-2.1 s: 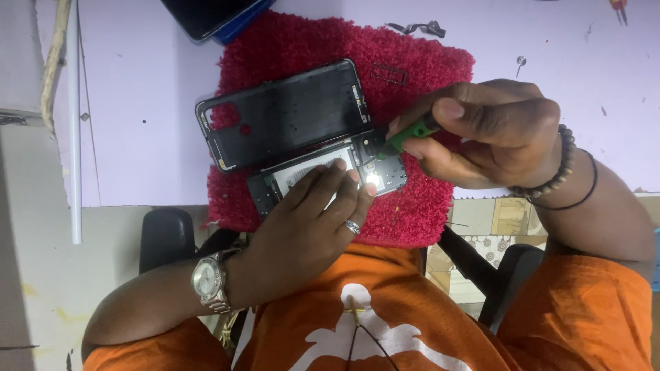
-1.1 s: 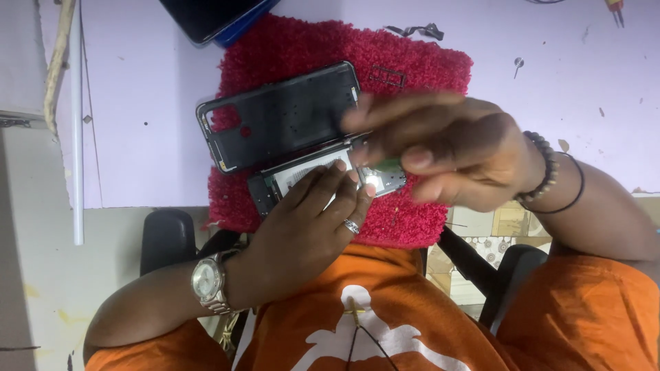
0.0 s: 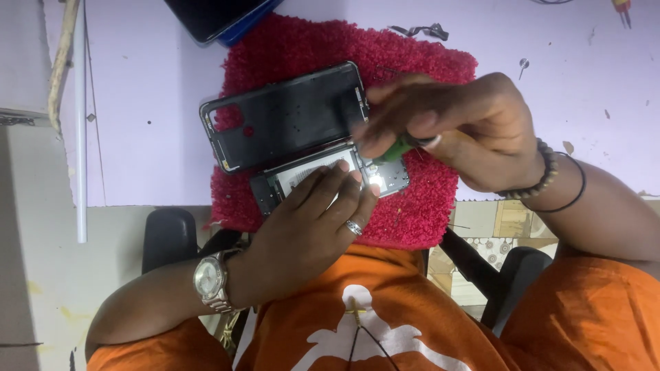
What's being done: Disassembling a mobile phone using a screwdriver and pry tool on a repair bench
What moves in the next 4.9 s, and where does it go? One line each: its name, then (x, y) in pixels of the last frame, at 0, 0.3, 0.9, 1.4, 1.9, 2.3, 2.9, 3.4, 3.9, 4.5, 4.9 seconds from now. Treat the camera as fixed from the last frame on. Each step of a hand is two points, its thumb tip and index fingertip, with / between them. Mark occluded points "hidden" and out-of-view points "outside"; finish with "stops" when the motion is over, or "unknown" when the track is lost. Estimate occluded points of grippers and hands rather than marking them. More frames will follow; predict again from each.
green and black screwdriver: (396, 150) (393, 152) (402, 137) (435, 119) (441, 107) (422, 80) (421, 80) hidden hidden (509, 133) (430, 171)
left hand: (353, 218)/(372, 189) (354, 218)/(373, 191) (352, 219)/(372, 192) (353, 213)/(365, 168) (346, 169)/(347, 138) (342, 162)/(344, 133) (359, 160)/(361, 132) (313, 133)/(325, 103) (321, 182)/(333, 146) (363, 217)/(360, 169) (362, 219)/(356, 166)
right hand: (417, 145)/(417, 132) (421, 154)/(414, 132) (399, 156)/(425, 115) (434, 136)/(509, 82) (445, 112)/(534, 65) (421, 77)/(482, 26) (420, 78)/(484, 21) (482, 121)/(514, 111) outside (470, 159)/(477, 170) (406, 179)/(389, 179)

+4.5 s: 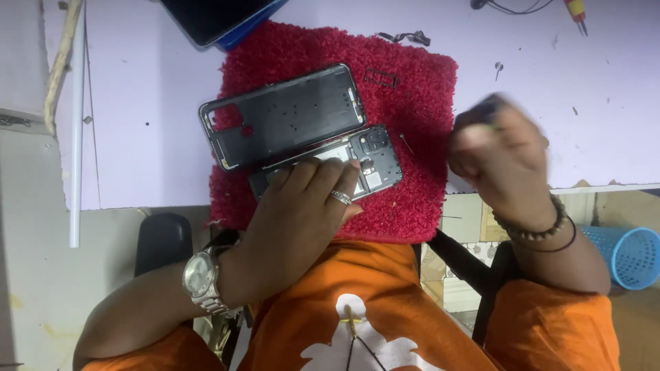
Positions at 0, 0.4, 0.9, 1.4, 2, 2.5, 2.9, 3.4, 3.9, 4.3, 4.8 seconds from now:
green and black screwdriver: (489, 122) (419, 163) (453, 145) (443, 172) (427, 138) (424, 134) (384, 223) (409, 108) (410, 136) (392, 143) (332, 99)
small round fingerprint sensor with flex cable: (367, 165) (367, 165) (367, 165) (367, 165) (367, 165) (367, 165) (367, 165) (367, 165) (367, 165) (336, 136) (296, 98)
left hand: (359, 211)/(355, 164) (358, 214)/(350, 162) (362, 212)/(351, 162) (362, 211)/(352, 162) (360, 210)/(351, 163) (359, 211)/(349, 163) (353, 212)/(349, 173) (359, 212)/(350, 164) (357, 209)/(351, 161) (353, 215)/(350, 161) (345, 221)/(338, 164)
right hand: (457, 146)/(463, 157) (398, 173)/(382, 173) (473, 135)/(446, 136) (451, 174)/(432, 162) (414, 141)/(409, 148) (430, 125)/(414, 133) (358, 214)/(375, 204) (414, 78)/(406, 113) (385, 150)/(392, 140) (366, 146)/(366, 144) (328, 94)/(307, 78)

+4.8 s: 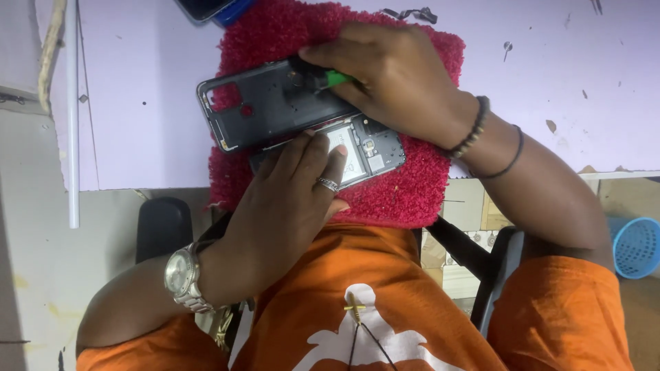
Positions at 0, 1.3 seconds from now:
green and black screwdriver: (334, 78) (429, 153)
small round fingerprint sensor with flex cable: (296, 77) (305, 98)
left hand: (346, 206)/(340, 147) (349, 203)/(337, 130)
right hand: (330, 73)/(307, 55) (397, 176)/(401, 137)

